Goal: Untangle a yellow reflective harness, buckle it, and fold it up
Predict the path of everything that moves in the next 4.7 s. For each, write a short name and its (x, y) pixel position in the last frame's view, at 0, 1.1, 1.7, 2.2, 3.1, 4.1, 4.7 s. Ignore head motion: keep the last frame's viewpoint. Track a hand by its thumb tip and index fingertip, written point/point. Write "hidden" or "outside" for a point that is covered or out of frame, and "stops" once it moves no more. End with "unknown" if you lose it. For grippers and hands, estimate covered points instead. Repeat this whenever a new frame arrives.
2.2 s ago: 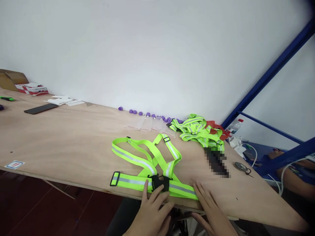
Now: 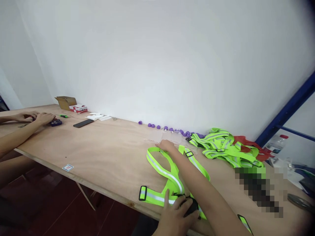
yellow reflective harness with black buckle: (173, 182) (185, 186) (188, 188) (186, 188) (185, 186) (191, 192) (190, 192)
left hand: outside/(199, 212) (193, 220)/(198, 213) (193, 220)/(197, 214) outside/(198, 213) (189, 218)/(198, 211) (146, 198)/(145, 181) (146, 201)/(149, 188)
right hand: (156, 145)/(161, 148) (175, 137)/(172, 135) (174, 140)/(173, 136) (193, 159)/(192, 160) (198, 148)/(196, 146) outside/(232, 221) outside/(243, 227)

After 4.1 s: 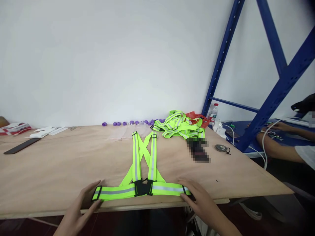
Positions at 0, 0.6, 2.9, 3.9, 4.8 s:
yellow reflective harness with black buckle: (144, 174) (142, 174) (141, 170) stops
left hand: (98, 198)/(99, 182) (97, 201)/(102, 187) (150, 204)/(157, 184) (152, 215)/(157, 202) (128, 202)/(133, 185)
right hand: (182, 192)/(176, 182) (185, 193)/(183, 183) (180, 183)/(180, 182) (127, 191)/(125, 192) (131, 194)/(131, 194)

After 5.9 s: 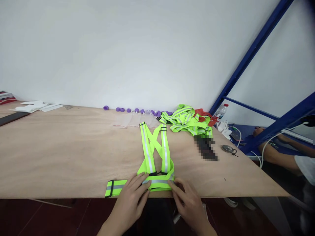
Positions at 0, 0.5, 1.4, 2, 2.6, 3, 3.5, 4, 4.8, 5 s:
yellow reflective harness with black buckle: (156, 163) (154, 163) (154, 162) (154, 166) (155, 163) (156, 162) (157, 157) (157, 157) (157, 155) (157, 158)
left hand: (146, 190)/(153, 183) (135, 194)/(146, 181) (111, 198)/(118, 179) (141, 196)/(145, 178) (142, 179)/(138, 162) (149, 178)/(146, 165) (179, 188)/(179, 175) (174, 189)/(174, 181) (167, 185)/(177, 174) (158, 188)/(163, 171)
right hand: (176, 188)/(167, 181) (148, 196)/(143, 180) (143, 201)/(138, 184) (140, 206)/(137, 190) (141, 203)/(139, 185) (141, 202)/(140, 185) (147, 203)/(148, 187) (155, 210)/(147, 203) (171, 189)/(165, 180) (170, 188)/(165, 179)

